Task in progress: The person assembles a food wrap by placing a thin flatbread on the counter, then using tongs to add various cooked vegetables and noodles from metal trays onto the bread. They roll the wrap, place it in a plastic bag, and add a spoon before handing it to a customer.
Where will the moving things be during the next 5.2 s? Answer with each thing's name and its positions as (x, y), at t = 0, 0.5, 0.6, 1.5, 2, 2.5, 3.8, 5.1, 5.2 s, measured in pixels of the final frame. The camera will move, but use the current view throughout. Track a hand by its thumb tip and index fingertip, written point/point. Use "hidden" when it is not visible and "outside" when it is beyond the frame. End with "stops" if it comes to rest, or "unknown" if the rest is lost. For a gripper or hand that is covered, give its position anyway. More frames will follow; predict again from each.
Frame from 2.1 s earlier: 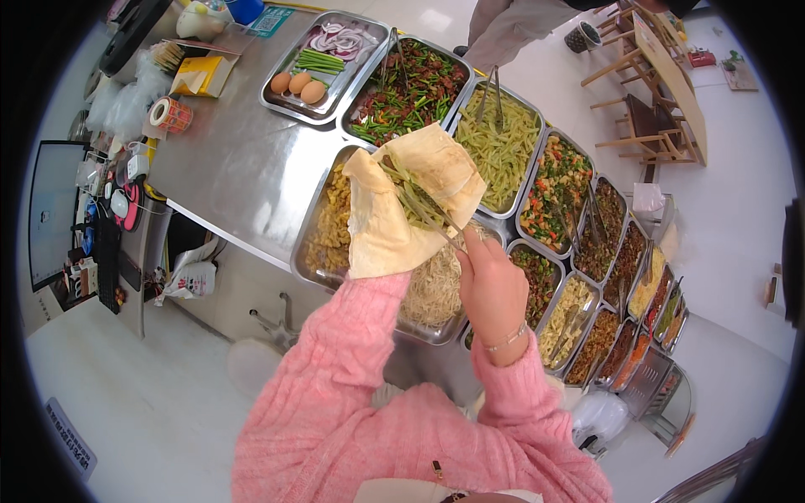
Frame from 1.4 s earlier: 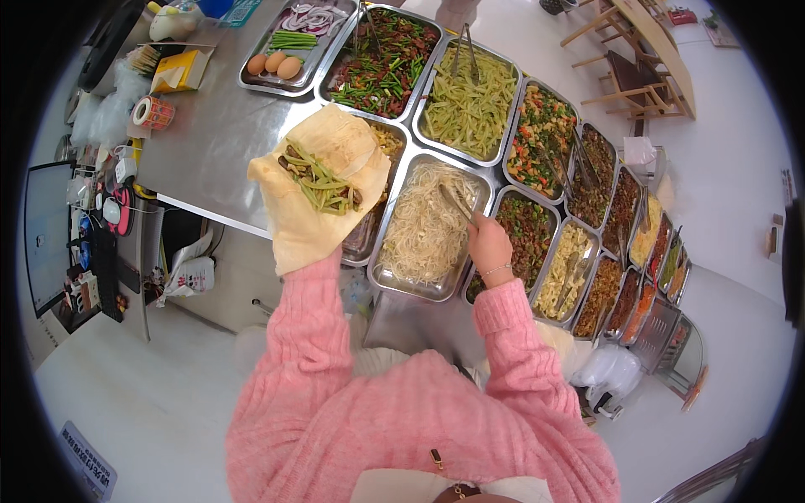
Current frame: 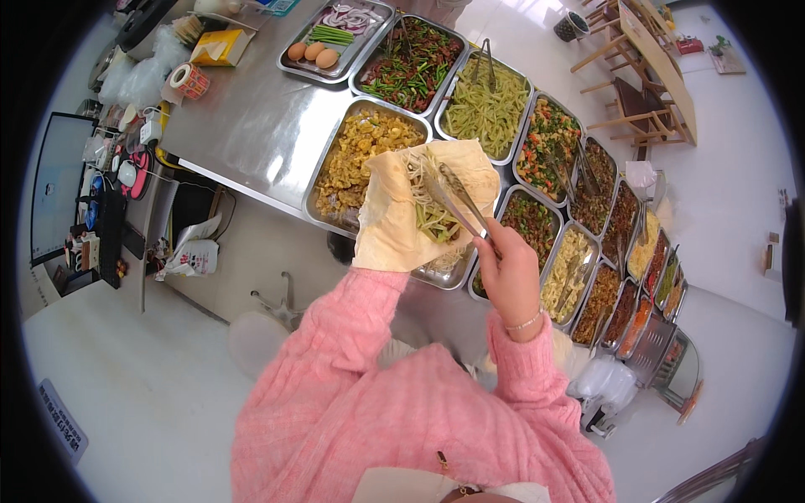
thin flatbread wrap: (421, 204) (426, 193) (426, 194) (412, 180) (369, 183) (265, 220) (287, 165) (385, 114) (392, 118)
perforated metal serving tongs: (462, 205) (465, 226) (468, 235) (437, 186) (446, 206) (479, 187) (440, 81) (418, 123) (430, 125)
left hand: (468, 231)/(420, 147) (391, 151)/(445, 140) (383, 145)/(448, 139) (368, 145)/(428, 131) (313, 157)/(378, 135) (214, 216)/(258, 171) (229, 160)/(277, 121) (337, 83)/(390, 73) (344, 85)/(397, 76)
right hand: (484, 241)/(488, 226) (489, 266)/(493, 252) (489, 270)/(493, 255) (462, 224)/(467, 207) (466, 245)/(472, 222) (491, 204)/(494, 198) (444, 92)/(456, 96) (443, 144)/(448, 135) (451, 147)/(457, 138)

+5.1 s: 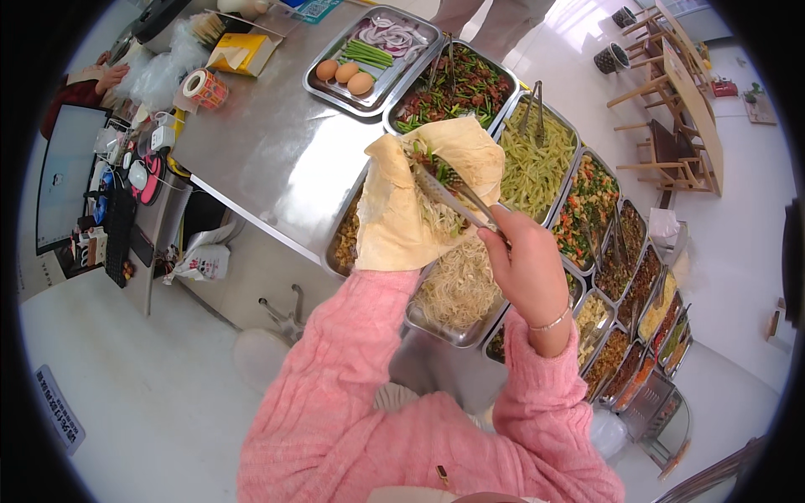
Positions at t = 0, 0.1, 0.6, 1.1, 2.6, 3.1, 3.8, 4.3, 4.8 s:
thin flatbread wrap: (425, 191) (433, 198) (455, 217) (504, 244) (633, 329) (634, 335) (619, 325) (562, 297) (410, 267)
perforated metal serving tongs: (462, 201) (475, 208) (490, 253) (514, 286) (623, 328) (620, 342) (625, 332) (625, 288) (512, 162)
left hand: (371, 146)/(435, 134) (380, 151)/(444, 139) (413, 169)/(472, 160) (486, 196)/(534, 196) (643, 297)/(653, 301) (645, 303)/(656, 304) (626, 288)/(640, 294) (546, 272)/(571, 251) (352, 246)/(396, 206)
right hand: (486, 233)/(493, 222) (495, 240)/(502, 228) (510, 286)/(516, 270) (523, 322)/(539, 302) (624, 349)/(628, 339) (622, 363)/(624, 354) (626, 356)/(628, 346) (624, 301)/(626, 299) (525, 181)/(534, 182)

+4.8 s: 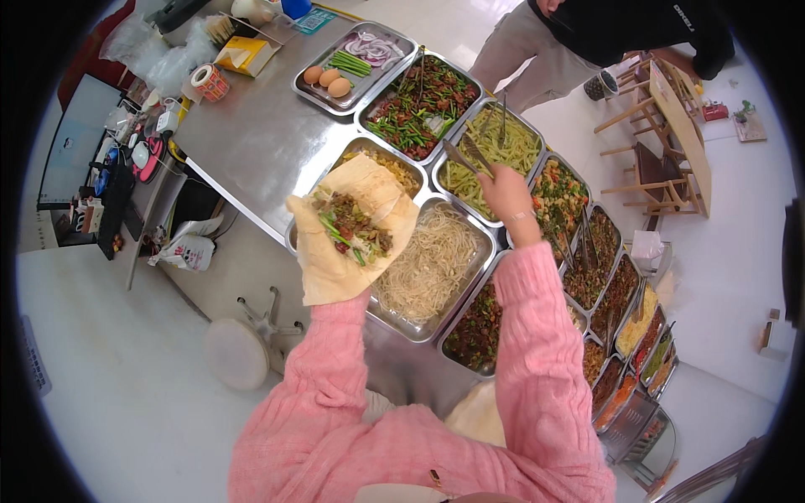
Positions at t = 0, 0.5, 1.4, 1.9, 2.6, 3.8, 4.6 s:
thin flatbread wrap: (350, 228) (310, 196) (340, 187) (344, 189) (330, 187) (358, 183) (545, 333)
perforated metal serving tongs: (470, 158) (438, 141) (396, 202) (407, 216) (376, 228) (414, 195) (533, 364)
left hand: (297, 199)/(343, 175) (261, 173)/(310, 152) (370, 174)/(354, 136) (303, 147)/(362, 135) (285, 160)/(331, 143) (321, 141)/(376, 134) (552, 289)/(575, 294)
right hand: (481, 175)/(493, 179) (446, 153)/(451, 154) (420, 233)/(426, 216) (428, 250)/(434, 231) (402, 256)/(407, 231) (433, 227)/(439, 213) (529, 390)/(547, 376)

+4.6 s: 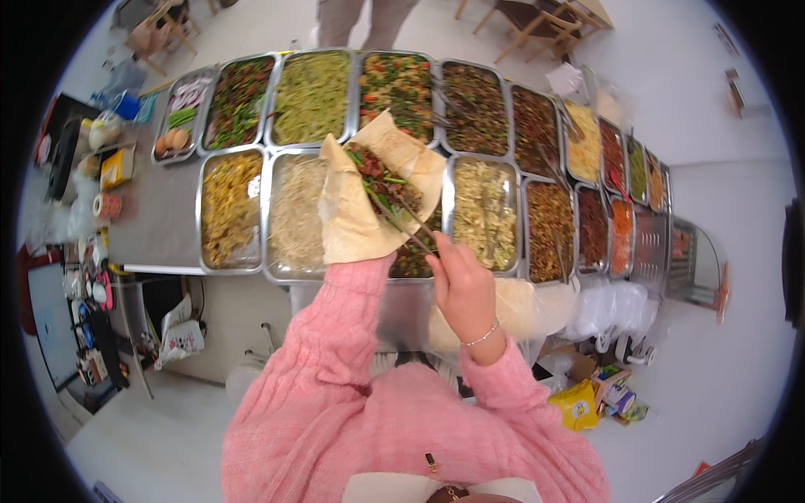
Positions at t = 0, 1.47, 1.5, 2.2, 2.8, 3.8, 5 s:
thin flatbread wrap: (377, 187) (596, 186) (598, 187) (581, 200) (539, 207) (325, 217) (363, 180)
perforated metal serving tongs: (413, 228) (603, 190) (599, 195) (577, 206) (565, 196) hidden hidden
left hand: (332, 144)/(387, 133) (592, 148)/(602, 154) (594, 149)/(607, 157) (574, 159)/(588, 166) (557, 184)/(530, 164) (368, 205)/(303, 143) (403, 164)/(399, 125)
right hand: (432, 258)/(439, 232) (626, 211)/(621, 204) (625, 217)/(621, 209) (608, 231)/(607, 222) (592, 230)/(594, 213) (419, 219)/(420, 204) (385, 178)/(389, 146)

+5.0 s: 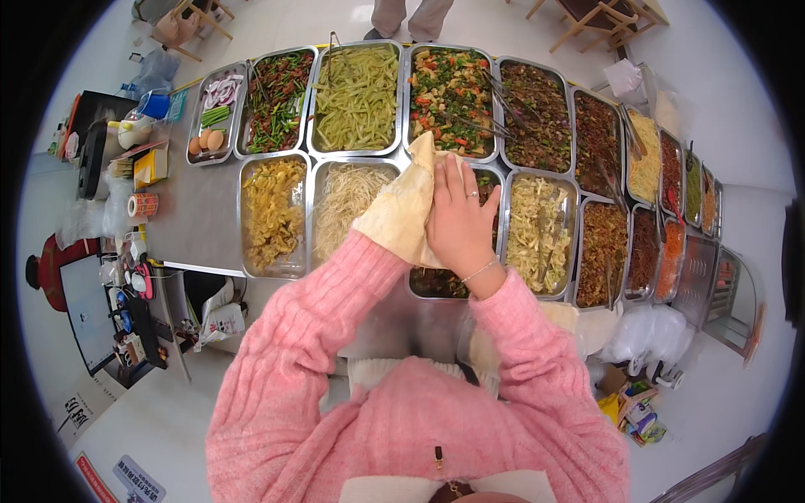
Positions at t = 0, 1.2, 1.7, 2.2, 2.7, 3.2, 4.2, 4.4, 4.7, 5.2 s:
thin flatbread wrap: (415, 207) (415, 172) (457, 231) (333, 302) (253, 362) (257, 367) (259, 371) (261, 373) (264, 379) (267, 384)
left hand: (460, 199)/(457, 150) (393, 163)/(430, 153) (409, 201)/(454, 185) (279, 296)/(314, 269) (213, 355)/(229, 343) (220, 355)/(236, 350) (222, 357)/(241, 351) (224, 360)/(242, 354) (227, 364)/(246, 359) (231, 370)/(250, 364)
right hand: (439, 202)/(444, 166) (429, 192)/(434, 157) (449, 227)/(450, 207) (423, 371)/(419, 374) (363, 328)/(365, 330) (356, 352)/(362, 354) (378, 344)/(384, 348) (384, 342)/(386, 346) (382, 351)/(385, 355) (358, 358)/(367, 359)

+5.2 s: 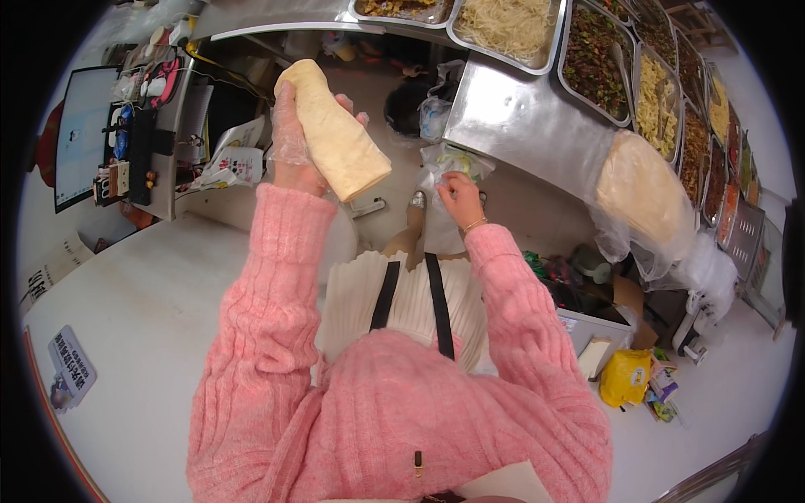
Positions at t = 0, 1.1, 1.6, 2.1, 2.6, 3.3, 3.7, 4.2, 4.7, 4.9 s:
thin flatbread wrap: (332, 131) (327, 139) (418, 116) (491, 86) (533, 60) (568, 160) (513, 154) (500, 149) (503, 148) (533, 136)
clear plastic bag: (443, 211) (473, 225) (600, 231) (531, 134) (531, 146) (581, 123) (481, 136) (457, 161) (473, 166) (495, 152)
left hand: (286, 83)/(322, 87) (285, 92)/(317, 96) (376, 37)/(434, 53) (428, 25)/(484, 41) (475, 9)/(518, 22) (587, 162)/(578, 156) (510, 123)/(506, 130) (459, 115)/(451, 110) (487, 108)/(476, 107) (545, 114)/(519, 94)
right hand: (439, 186)/(448, 193) (485, 261)/(482, 263) (627, 231)/(632, 218) (572, 135)/(571, 136) (545, 124)/(555, 105) (609, 70)/(600, 73) (590, 107)/(601, 61) (561, 179)/(551, 165) (574, 119)/(551, 110) (543, 138)/(519, 130)

